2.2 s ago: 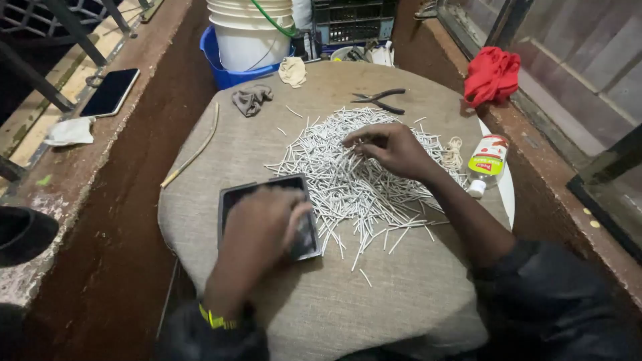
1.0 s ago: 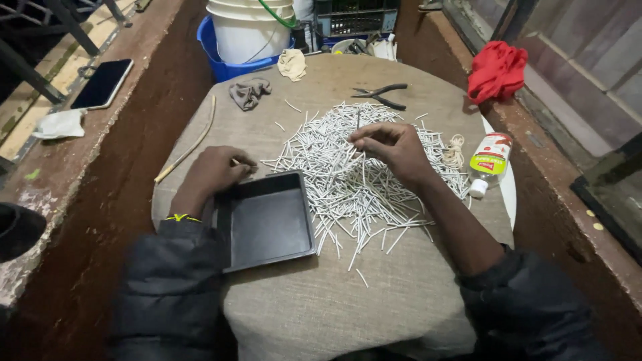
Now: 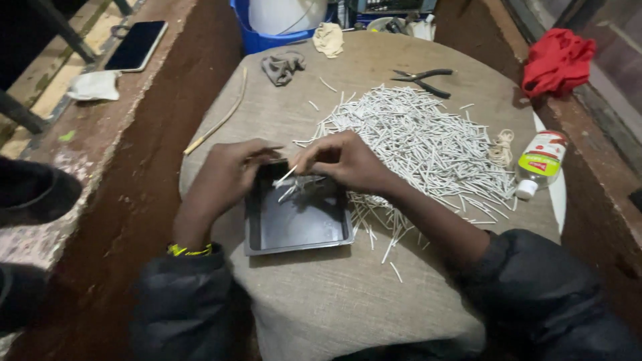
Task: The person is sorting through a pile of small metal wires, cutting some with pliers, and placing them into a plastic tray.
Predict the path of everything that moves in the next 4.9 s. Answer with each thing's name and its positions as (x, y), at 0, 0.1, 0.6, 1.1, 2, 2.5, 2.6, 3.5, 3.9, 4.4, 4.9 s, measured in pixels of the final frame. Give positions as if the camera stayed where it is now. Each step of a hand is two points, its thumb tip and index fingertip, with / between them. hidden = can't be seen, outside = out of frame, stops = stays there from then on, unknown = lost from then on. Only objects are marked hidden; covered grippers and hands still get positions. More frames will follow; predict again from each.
black square plastic tray: (298, 209) (298, 209) (298, 203) (313, 180) (299, 182) stops
small bunch of white wires: (297, 183) (308, 171) (308, 171) (308, 171) (308, 171) (308, 171) (308, 171) hidden hidden hidden hidden
small bunch of white wires: hidden hidden hidden hidden (409, 113) (303, 148) (293, 171) hidden hidden hidden hidden
left hand: (271, 160)/(279, 154) (267, 156)/(276, 148) (308, 213)/(305, 186) (327, 173)/(321, 173) (417, 227)/(410, 192) (409, 200)/(408, 199) (403, 197)/(410, 188) (367, 139)/(366, 139) (321, 120)/(320, 118) (347, 150)/(361, 134) (383, 140)/(380, 138)
right hand: (297, 173)/(294, 170) (304, 169)/(296, 165) (324, 174)/(321, 163) (393, 187)/(381, 137) (388, 129)/(398, 110) (302, 161)/(289, 140) (323, 152)/(305, 132) (380, 149)/(381, 144) (384, 149)/(380, 142) (388, 157)/(387, 153) (403, 131)/(395, 113)

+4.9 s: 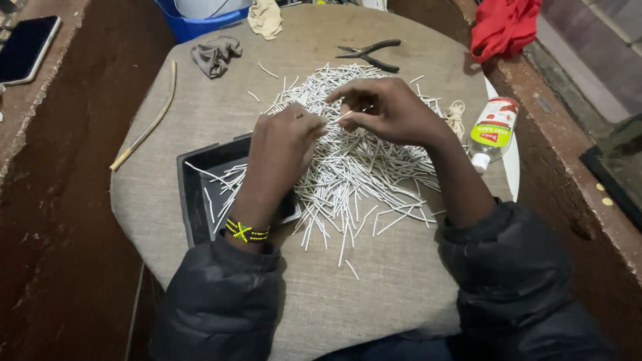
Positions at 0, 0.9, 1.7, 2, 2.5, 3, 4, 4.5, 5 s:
left hand: (325, 130)/(322, 128) (281, 143)/(285, 138) (308, 142)/(307, 126) (324, 134)/(322, 119) (247, 164)/(250, 157) (311, 141)/(310, 115) (285, 126)/(291, 119) (289, 138)/(292, 133) (314, 135)/(312, 127)
right hand: (341, 119)/(329, 101) (315, 158)/(315, 151) (320, 136)/(320, 132) (306, 120)/(310, 111) (324, 151)/(324, 135) (327, 131)/(320, 122) (326, 124)/(316, 94) (309, 183)/(305, 149) (330, 124)/(321, 116)

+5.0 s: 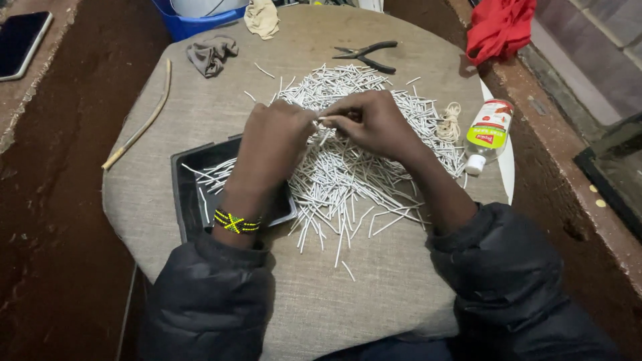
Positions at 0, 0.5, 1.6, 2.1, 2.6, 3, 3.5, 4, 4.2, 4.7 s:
black square plastic tray: (232, 190) (232, 190) (232, 190) (232, 190) (232, 190) (232, 190) (232, 190) (232, 190) (222, 187) (205, 151)
left hand: (312, 135)/(311, 127) (310, 133)/(305, 123) (160, 49)/(154, 53) (294, 184)/(285, 180) (545, 358)/outside (359, 158)/(358, 164) (334, 156)/(335, 152) (311, 200)/(290, 162) (301, 199)/(285, 162) (312, 133)/(314, 128)
right hand: (328, 124)/(320, 116) (314, 114)/(311, 104) outside (288, 64)/(301, 92) outside (356, 149)/(355, 136) (354, 156)/(346, 135) (323, 189)/(321, 165) (322, 174)/(319, 155) (331, 134)/(322, 125)

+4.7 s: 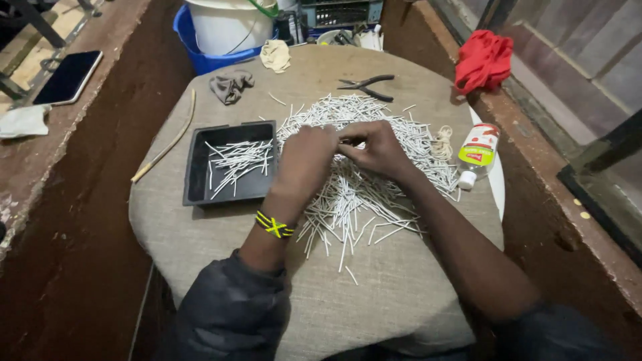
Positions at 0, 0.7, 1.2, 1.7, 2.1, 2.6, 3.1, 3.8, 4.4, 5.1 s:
left hand: (320, 146)/(322, 142) (313, 156)/(314, 149) (324, 150)/(330, 143) (336, 138)/(336, 136) (247, 152)/(252, 141) (329, 151)/(331, 134) (238, 169)/(243, 154) (321, 142)/(327, 133) (230, 146)/(237, 134) (318, 161)/(329, 147)
right hand: (336, 147)/(328, 139) (329, 188)/(315, 173) (339, 146)/(334, 136) (334, 131)/(334, 120) (336, 130)/(334, 116) (334, 134)/(334, 116) (326, 184)/(327, 175) (331, 141)/(325, 128) (335, 143)/(328, 133) (342, 198)/(334, 147)

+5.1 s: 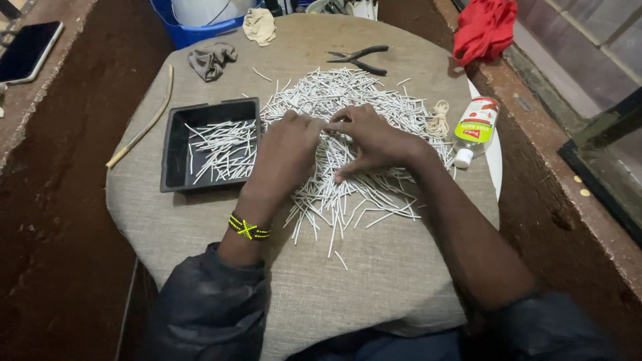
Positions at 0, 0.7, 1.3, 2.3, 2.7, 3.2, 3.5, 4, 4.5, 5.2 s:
left hand: (310, 144)/(320, 129) (339, 124)/(329, 94) (267, 111)/(277, 105) (333, 152)/(339, 117) (339, 135)/(331, 124) (331, 151)/(331, 143) (302, 122)/(313, 120) (227, 124)/(215, 118) (235, 129)/(236, 123) (349, 129)/(338, 122)
right hand: (335, 184)/(326, 128) (326, 103)/(324, 96) (321, 114)/(313, 102) (341, 144)/(343, 138) (333, 119)/(333, 113) (342, 153)/(340, 143) (334, 126)/(325, 98) (339, 136)/(329, 126) (340, 162)/(333, 136) (326, 102)/(327, 90)

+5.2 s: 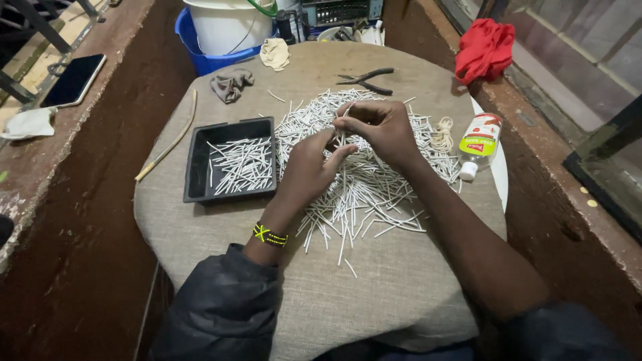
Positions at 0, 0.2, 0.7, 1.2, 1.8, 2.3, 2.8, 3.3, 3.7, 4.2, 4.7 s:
left hand: (355, 146)/(345, 141) (339, 138)/(334, 151) (225, 133)/(225, 131) (302, 146)/(312, 130) (348, 155)/(340, 134) (282, 119)/(283, 127) (255, 122)/(253, 125) (337, 177)/(338, 163) (327, 153)/(325, 147) (344, 150)/(346, 134) (258, 123)/(259, 133)
right hand: (334, 122)/(334, 111) (333, 119)/(332, 111) (340, 112)/(332, 126) (349, 205)/(332, 145) (337, 143)/(337, 137) (342, 139)/(336, 118) (343, 143)/(336, 123) (354, 174)/(346, 143) (347, 177)/(349, 167) (339, 136)/(334, 122) (335, 146)/(326, 137)

